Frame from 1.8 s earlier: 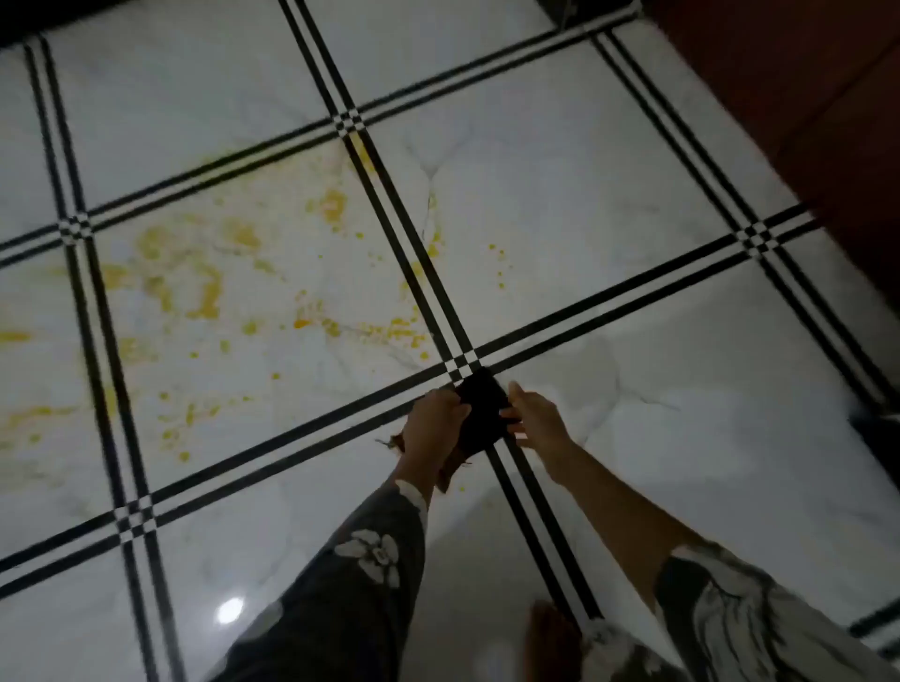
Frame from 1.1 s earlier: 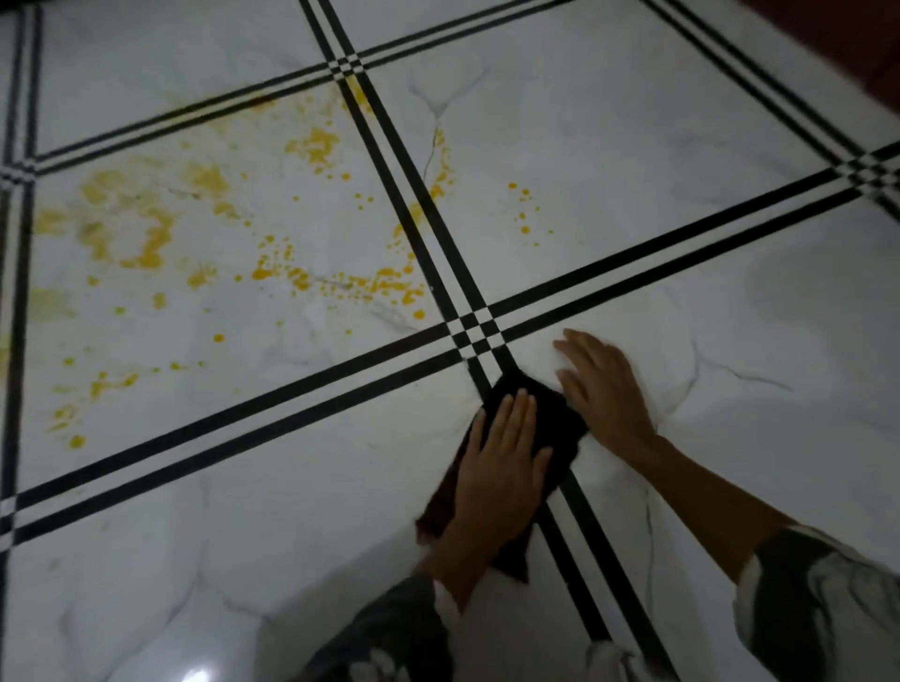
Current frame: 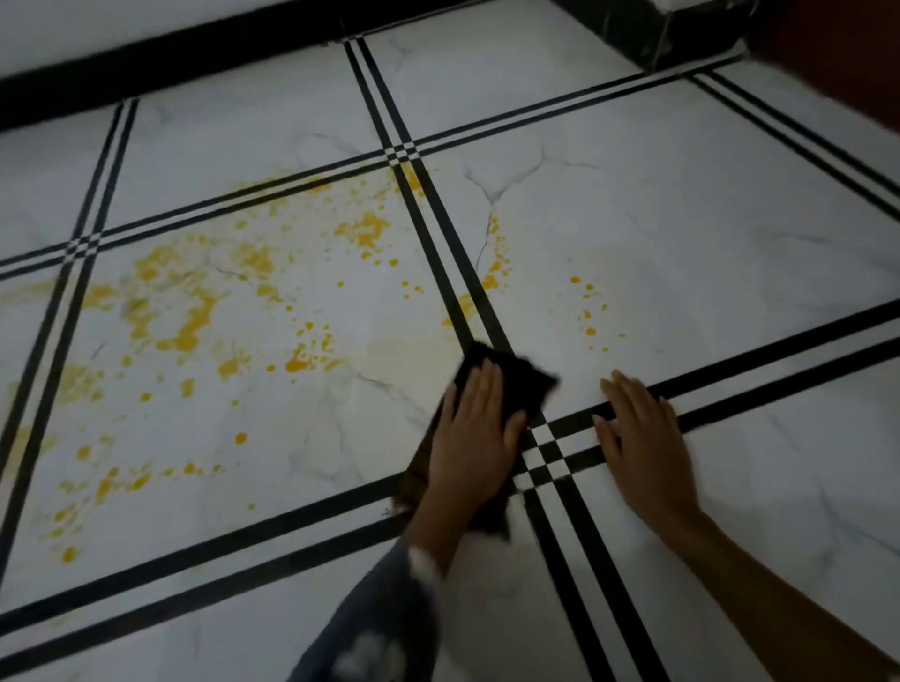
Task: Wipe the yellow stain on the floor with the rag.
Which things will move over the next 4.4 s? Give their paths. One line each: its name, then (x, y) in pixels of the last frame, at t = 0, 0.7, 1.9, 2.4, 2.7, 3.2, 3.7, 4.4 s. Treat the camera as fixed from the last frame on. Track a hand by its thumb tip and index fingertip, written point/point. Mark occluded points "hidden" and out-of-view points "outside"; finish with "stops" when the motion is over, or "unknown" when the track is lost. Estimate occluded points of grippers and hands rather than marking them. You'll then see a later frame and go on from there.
dark checked rag: (475, 439) (381, 391) (582, 321) (635, 332) (641, 367) (498, 402) (262, 436) (237, 436)
left hand: (524, 410)/(495, 365) (419, 361)/(399, 332) (629, 303)/(611, 270) (693, 312)/(680, 276) (694, 364)/(698, 332) (540, 391)/(544, 356) (300, 410)/(293, 379) (270, 397)/(256, 370)
right hand: (598, 417)/(606, 389) (679, 360)/(691, 336) (781, 380)/(814, 352) (782, 378)/(814, 349) (783, 380)/(816, 348) (707, 360)/(736, 340) (449, 326)/(463, 297) (410, 344)/(423, 316)

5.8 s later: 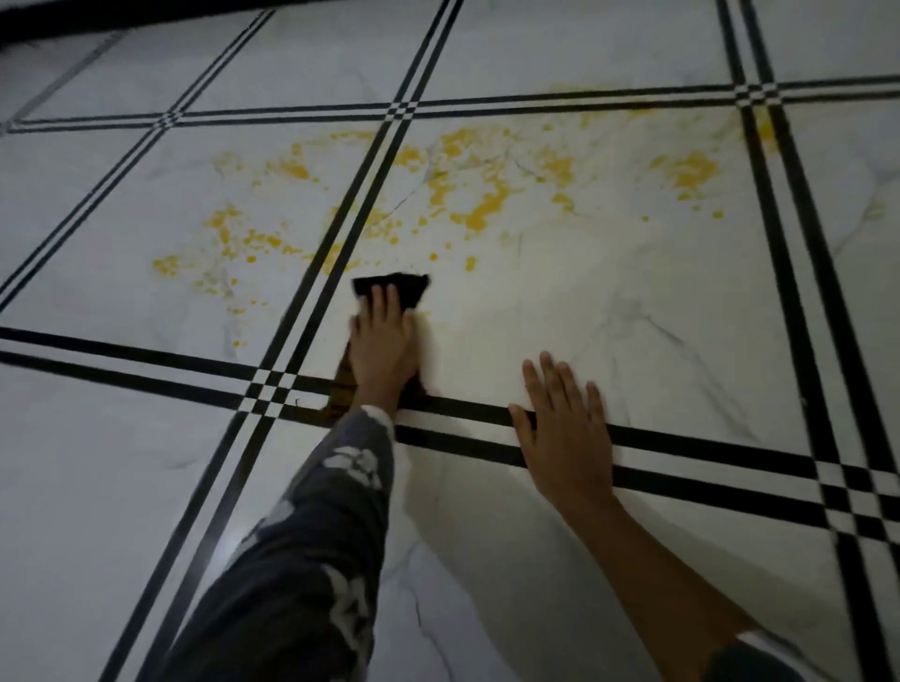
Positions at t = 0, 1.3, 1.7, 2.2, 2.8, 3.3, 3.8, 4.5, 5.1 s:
dark checked rag: (381, 347) (631, 417) (762, 419) (692, 473) (622, 364) (642, 350) (543, 331) (594, 290) (658, 217)
left hand: (407, 313)/(387, 287) (704, 393)/(704, 359) (710, 328)/(758, 352) (817, 482)/(805, 418) (703, 371)/(702, 339) (712, 325)/(715, 281) (594, 287)/(565, 255) (651, 259)/(613, 226) (699, 179)/(670, 153)
right hand: (515, 409)/(530, 373) (814, 392)/(849, 360) outside outside (871, 452)/(894, 410) (796, 348)/(827, 307) (728, 307)/(744, 271) (699, 283)/(695, 270) (836, 241)/(854, 225)

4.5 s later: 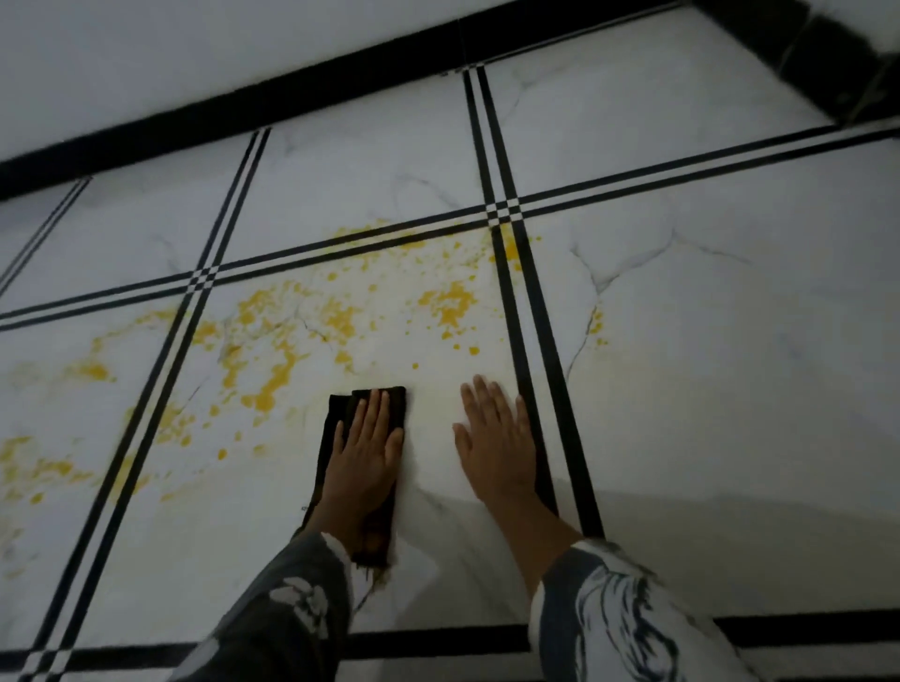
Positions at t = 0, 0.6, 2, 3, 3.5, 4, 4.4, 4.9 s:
dark checked rag: (357, 474) (431, 357) (550, 309) (432, 292) (485, 267) (514, 235) (476, 232) (449, 253)
left hand: (400, 432)/(375, 392) (453, 317)/(427, 295) (600, 283)/(587, 253) (467, 255)/(449, 233) (523, 232)/(506, 209) (550, 204)/(542, 183) (512, 200)/(503, 180) (483, 224)/(473, 204)
right hand: (458, 435)/(467, 408) (550, 378)/(574, 346) (705, 378)/(742, 355) (546, 255)/(571, 231) (587, 255)/(612, 227) (587, 254)/(613, 225) (584, 252)/(612, 226) (590, 251)/(618, 230)

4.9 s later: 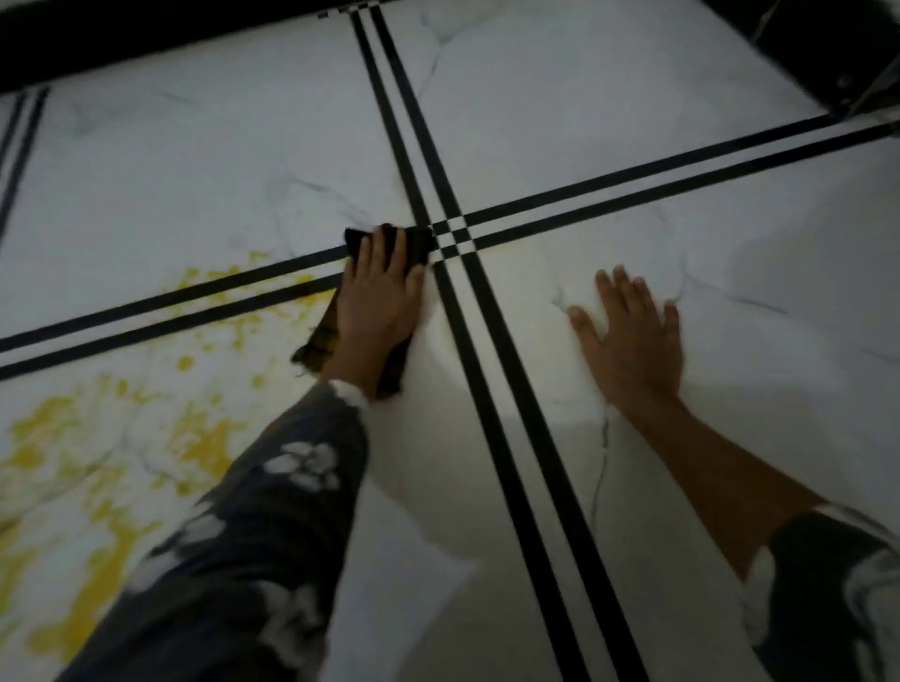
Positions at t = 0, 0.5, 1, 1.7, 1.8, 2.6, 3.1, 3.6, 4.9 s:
dark checked rag: (368, 309) (310, 344) (313, 345) (242, 265) (210, 264) (318, 279) (321, 409) outside (153, 673)
left hand: (417, 265)/(395, 231) (352, 295)/(333, 255) (350, 287)/(325, 256) (276, 222)/(265, 193) (231, 219)/(203, 198) (364, 251)/(363, 211) (382, 368)/(377, 318) (295, 615)/(291, 535) (178, 567)/(166, 518)
right hand: (579, 308)/(608, 271) (412, 278)/(423, 240) (410, 278)/(421, 237) (408, 277)/(421, 235) (409, 276)/(421, 234) (412, 276)/(420, 233) (440, 322)/(457, 285) (411, 436)/(432, 382) (227, 493)/(269, 428)

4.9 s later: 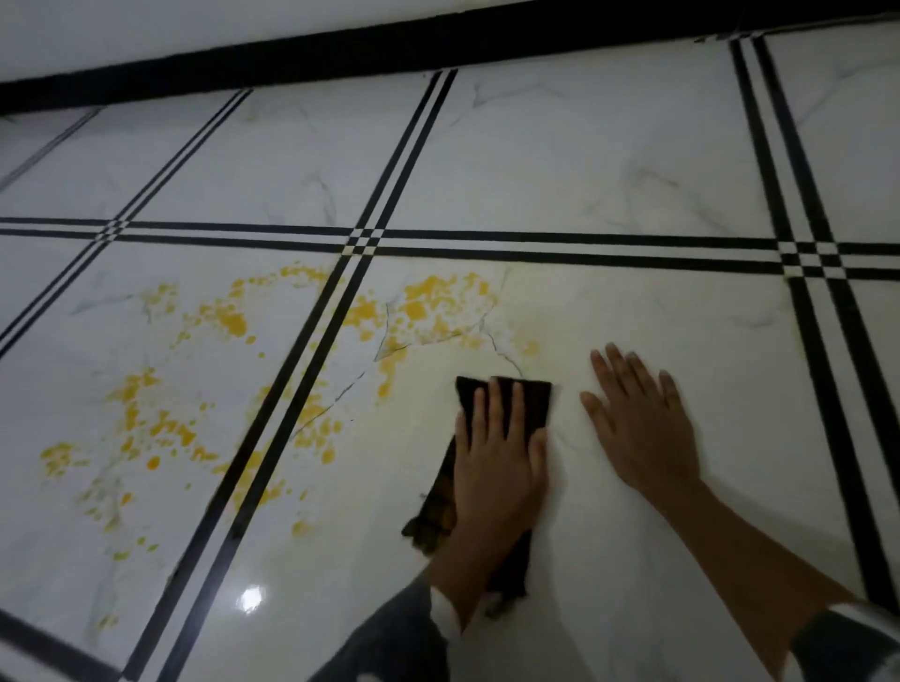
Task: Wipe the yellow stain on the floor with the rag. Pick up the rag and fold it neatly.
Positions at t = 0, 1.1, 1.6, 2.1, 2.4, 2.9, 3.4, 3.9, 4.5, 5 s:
dark checked rag: (488, 487) (438, 284) (378, 326) (345, 427) (314, 446) (239, 552) (268, 604) (412, 433) (708, 622) hidden
left hand: (538, 422)/(516, 388) (465, 251)/(445, 228) (403, 291)/(382, 269) (371, 381)/(343, 357) (341, 399)/(323, 368) (255, 492)/(223, 468) (280, 532)/(238, 518) (482, 401)/(438, 351) (570, 390)/(730, 471) unknown
right hand: (587, 387)/(599, 359) (569, 310)/(589, 275) (562, 309)/(582, 276) (498, 324)/(510, 294) (473, 359)/(483, 323) (412, 442)/(426, 395) (423, 468)/(437, 421) (565, 399)/(577, 362) (672, 339)/(650, 459) unknown

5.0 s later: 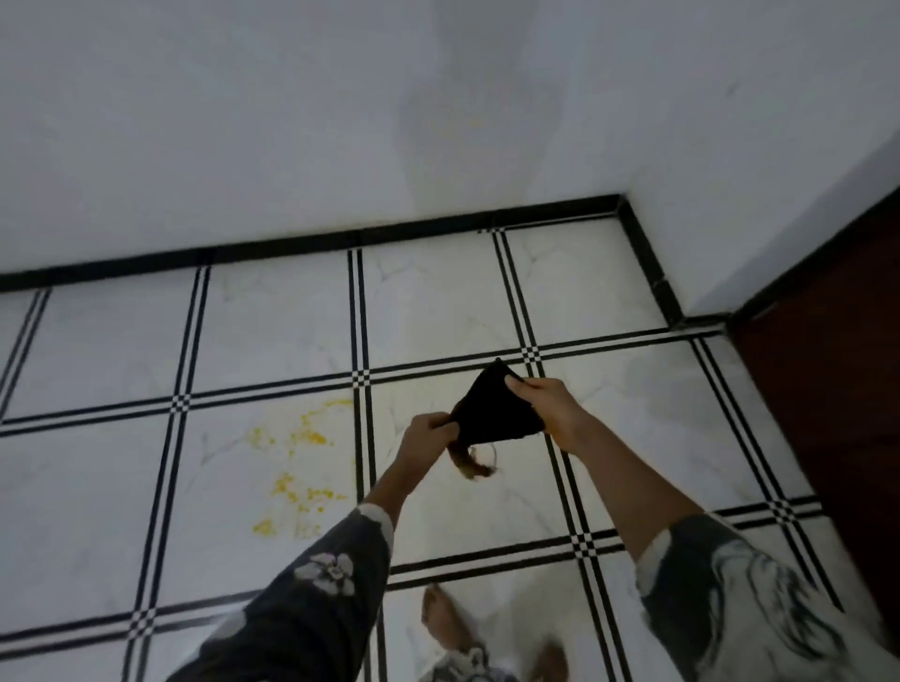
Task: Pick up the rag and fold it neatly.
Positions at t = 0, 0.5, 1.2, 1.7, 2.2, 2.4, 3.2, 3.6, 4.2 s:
dark checked rag: (489, 415) (326, 584) outside (258, 574) (346, 539) (315, 534) (274, 479) (260, 482) (265, 457)
left hand: (458, 436)/(461, 442) (294, 585)/(309, 554) outside/(58, 647) (260, 566)/(268, 556) (356, 542)/(368, 525) (327, 535)/(333, 514) (280, 476)/(278, 458) (269, 482)/(277, 457) (275, 456)/(280, 433)
right hand: (502, 379)/(501, 391) (399, 531)/(410, 526) (173, 666)/(207, 655) (288, 595)/(297, 596) (362, 538)/(383, 531) (352, 530)/(373, 524) (310, 508)/(333, 493) (291, 480)/(311, 464) (297, 466)/(317, 451)

